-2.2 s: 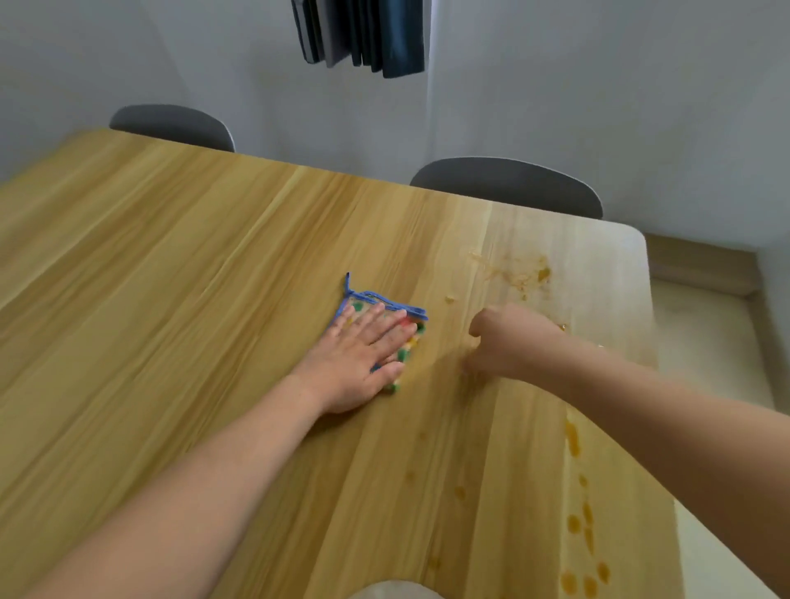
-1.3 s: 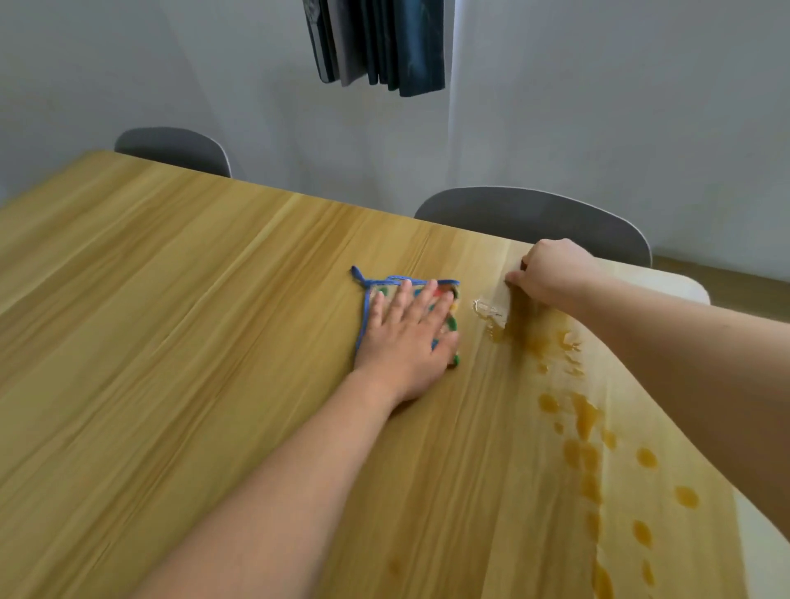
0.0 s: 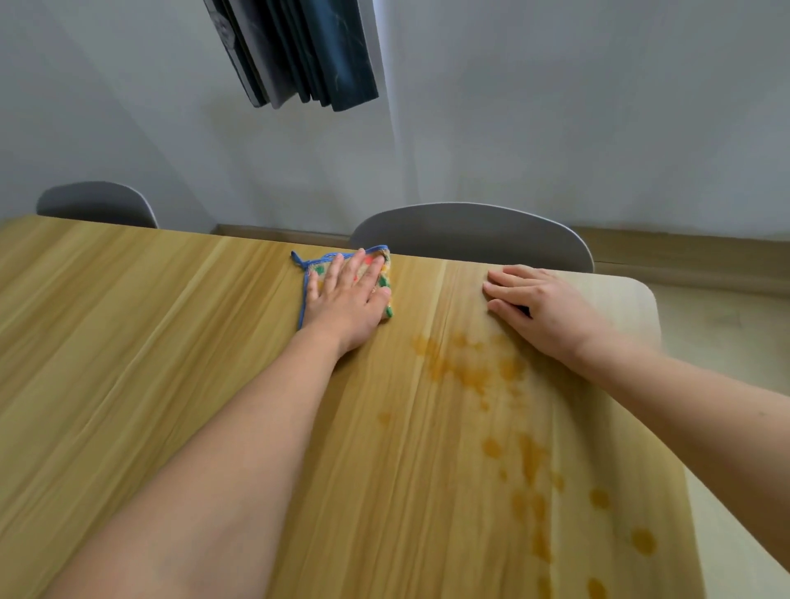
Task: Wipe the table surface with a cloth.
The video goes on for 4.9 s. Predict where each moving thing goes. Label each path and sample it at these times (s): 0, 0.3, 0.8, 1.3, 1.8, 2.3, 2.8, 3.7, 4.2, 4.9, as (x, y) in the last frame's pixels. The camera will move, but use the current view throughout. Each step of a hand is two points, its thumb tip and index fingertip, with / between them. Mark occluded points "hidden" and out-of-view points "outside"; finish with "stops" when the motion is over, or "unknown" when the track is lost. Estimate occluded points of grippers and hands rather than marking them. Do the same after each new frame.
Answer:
polka-dot cloth with blue trim: (347, 288) (412, 300) (394, 289) (384, 391) (388, 382) (403, 293) (402, 427) (433, 319) (441, 412) (470, 340)
left hand: (382, 286)/(378, 253) (452, 302)/(452, 265) (432, 289)/(433, 254) (428, 391)/(431, 343) (427, 385)/(433, 336) (439, 295)/(441, 259) (448, 443)/(446, 381) (474, 320)/(476, 279) (491, 428)/(489, 367) (513, 346)/(515, 299)
right hand: (491, 301)/(481, 284) (493, 301)/(484, 284) (492, 298)/(480, 282) (493, 299)/(483, 281) (578, 322)/(590, 286) (579, 319)/(588, 283) (581, 320)/(589, 286) (581, 319)/(588, 283) (584, 318)/(592, 284) (587, 317)/(591, 282)

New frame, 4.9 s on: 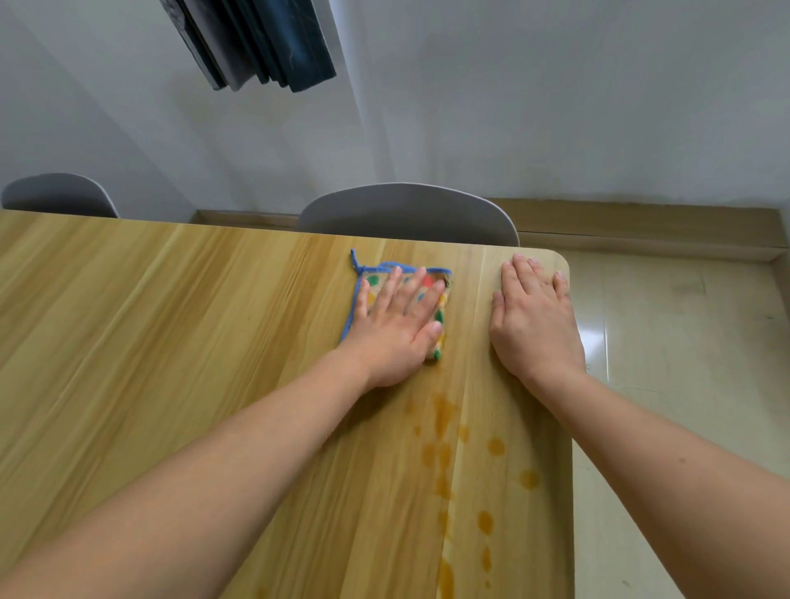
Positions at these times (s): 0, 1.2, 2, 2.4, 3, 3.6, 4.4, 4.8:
polka-dot cloth with blue trim: (397, 314) (412, 383) (422, 313) (371, 545) (370, 548) (372, 546) (366, 549) outside
left hand: (435, 318)/(439, 274) (457, 396)/(457, 343) (465, 321)/(464, 280) (417, 569)/(415, 503) (427, 564)/(430, 490) (427, 570)/(429, 488) (422, 573)/(424, 494) outside
right hand: (500, 289)/(509, 256) (502, 290)/(508, 258) (507, 292)/(511, 259) (503, 292)/(508, 262) (561, 331)/(562, 297) (567, 589)/(594, 554) (546, 587)/(588, 540) (548, 590)/(589, 540)

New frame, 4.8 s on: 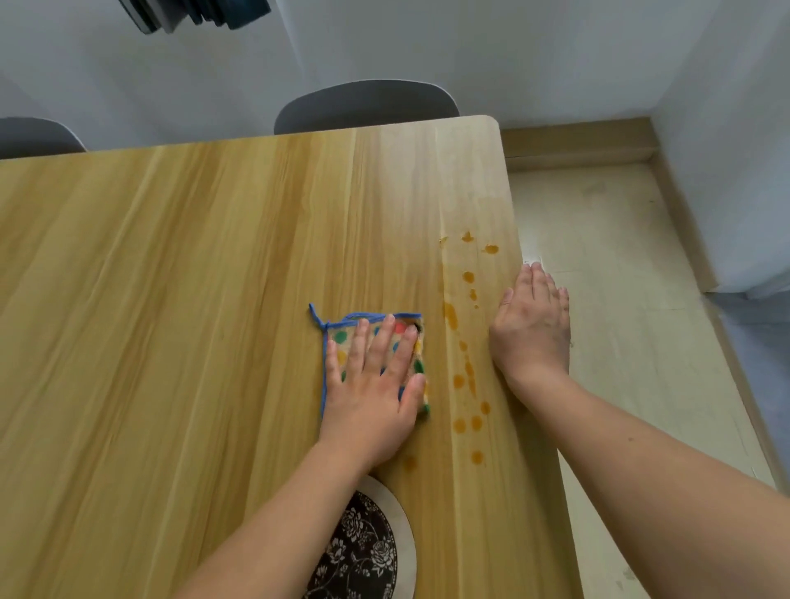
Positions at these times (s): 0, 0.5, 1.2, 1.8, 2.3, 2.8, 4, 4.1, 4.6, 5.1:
polka-dot cloth with blue trim: (374, 368) (343, 312) (300, 408) (291, 415) (291, 415) (291, 415) (378, 462) (381, 482) (394, 515) (370, 479)
round black floral trivet with beige rim: (343, 553) (343, 553) (343, 553) (360, 526) (185, 553) (123, 535) stops
left hand: (418, 373)/(407, 322) (384, 313)/(376, 273) (343, 405)/(337, 356) (240, 455)/(234, 398) outside (239, 428)/(233, 369) (423, 468)/(407, 406) (426, 493)/(410, 428) (441, 529)/(424, 457) (417, 485)/(398, 418)
right hand: (512, 292)/(533, 264) (514, 293)/(533, 264) (505, 295)/(516, 267) (333, 512)/(354, 474) (138, 525)/(139, 513) (333, 373)/(333, 346) (499, 390)/(513, 353) stops

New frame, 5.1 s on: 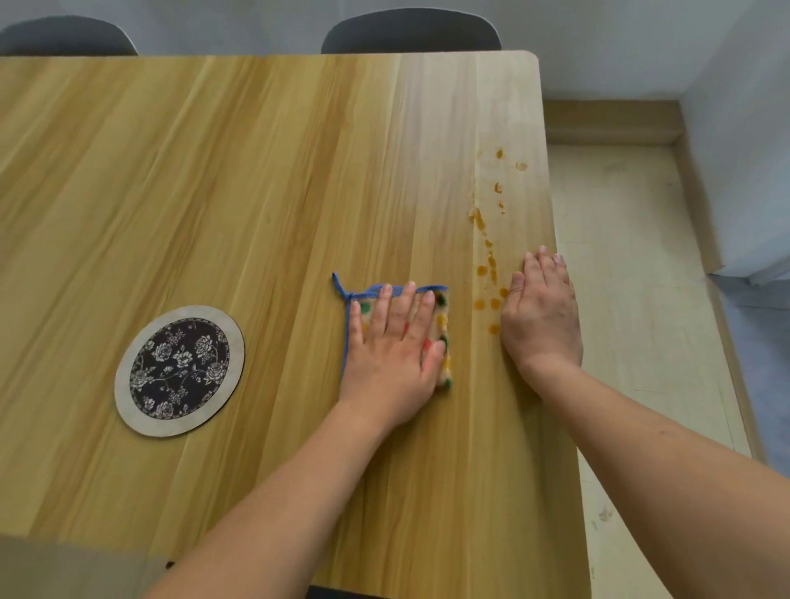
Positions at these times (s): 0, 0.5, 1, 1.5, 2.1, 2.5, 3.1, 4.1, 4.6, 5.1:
polka-dot cloth with blue trim: (396, 341) (337, 336) (322, 377) (314, 508) (361, 502) (388, 369) (409, 460) (480, 487) (483, 483) (524, 475)
left hand: (438, 343)/(425, 292) (373, 337)/(364, 290) (356, 388)/(351, 330) (357, 520)/(357, 444) (410, 522)/(401, 446) (434, 371)/(423, 320) (457, 470)/(452, 401) (536, 505)/(523, 428) (377, 397)/(345, 356) (377, 402)/(345, 360)
right hand: (520, 272)/(535, 248) (474, 395)/(482, 362) (478, 398)/(481, 360) (479, 395)/(482, 354) (490, 394)/(493, 346) (505, 402)/(504, 359) (517, 394)/(520, 346) (566, 390)/(553, 351) (454, 470)/(461, 401) (493, 463)/(504, 398)

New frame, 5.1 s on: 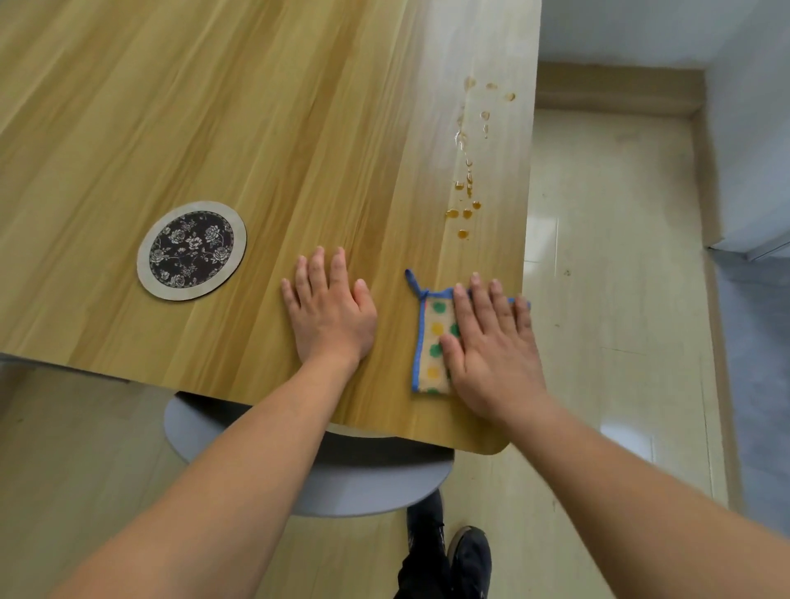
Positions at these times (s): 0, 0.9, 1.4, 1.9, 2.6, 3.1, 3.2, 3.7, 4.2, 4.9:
polka-dot cloth with blue trim: (473, 345) (456, 323) (475, 286) (472, 287) (476, 178) (474, 179) (474, 193) (480, 130) (479, 92) (483, 27)
left hand: (356, 281)/(333, 248) (356, 283)/(333, 249) (358, 281)/(334, 247) (348, 259)/(327, 233) (365, 140)/(339, 123) (367, 139)/(340, 123) (369, 139)/(340, 123) (370, 141)/(342, 123) (385, 101)/(368, 83) (396, 81)/(358, 72)
right hand: (446, 330)/(463, 281) (427, 316)/(448, 268) (445, 278)/(460, 229) (446, 285)/(464, 259) (451, 167)/(465, 147) (450, 175)/(469, 151) (450, 190)/(469, 167) (458, 126)/(472, 91) (458, 88)/(467, 58) (465, 20)/outside

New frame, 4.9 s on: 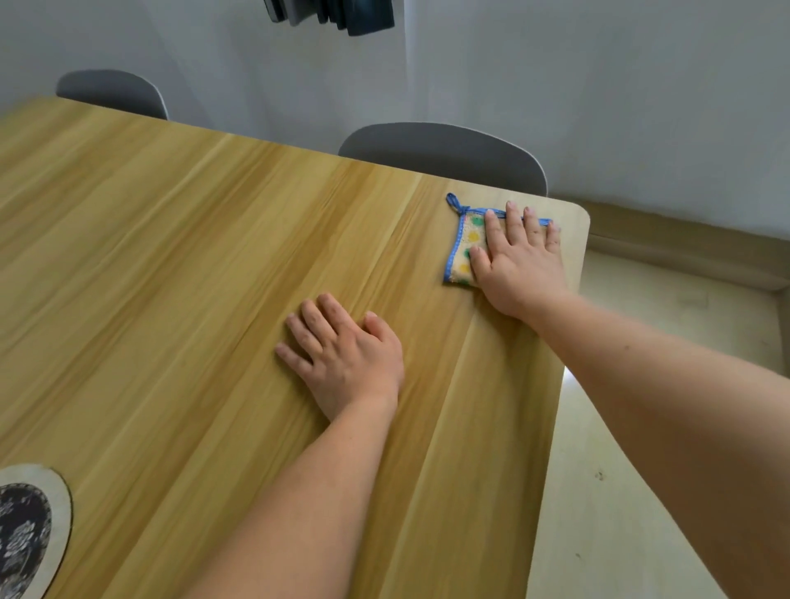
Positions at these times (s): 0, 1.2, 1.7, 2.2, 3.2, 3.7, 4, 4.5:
polka-dot cloth with blue trim: (502, 252) (538, 257) (540, 215) (539, 215) (434, 307) (318, 432) (306, 554) (305, 556)
left hand: (363, 318)/(316, 295) (365, 319)/(317, 294) (369, 317)/(321, 299) (366, 316)/(319, 293) (277, 382)/(248, 343) (207, 515)/(201, 449) (189, 523)/(192, 450) (199, 519)/(197, 451)
right hand: (477, 244)/(493, 209) (514, 253)/(535, 220) (517, 207)/(533, 179) (517, 209)/(532, 180) (404, 299)/(432, 262) (280, 431)/(314, 372) (266, 565)/(304, 486) (265, 562)/(302, 484)

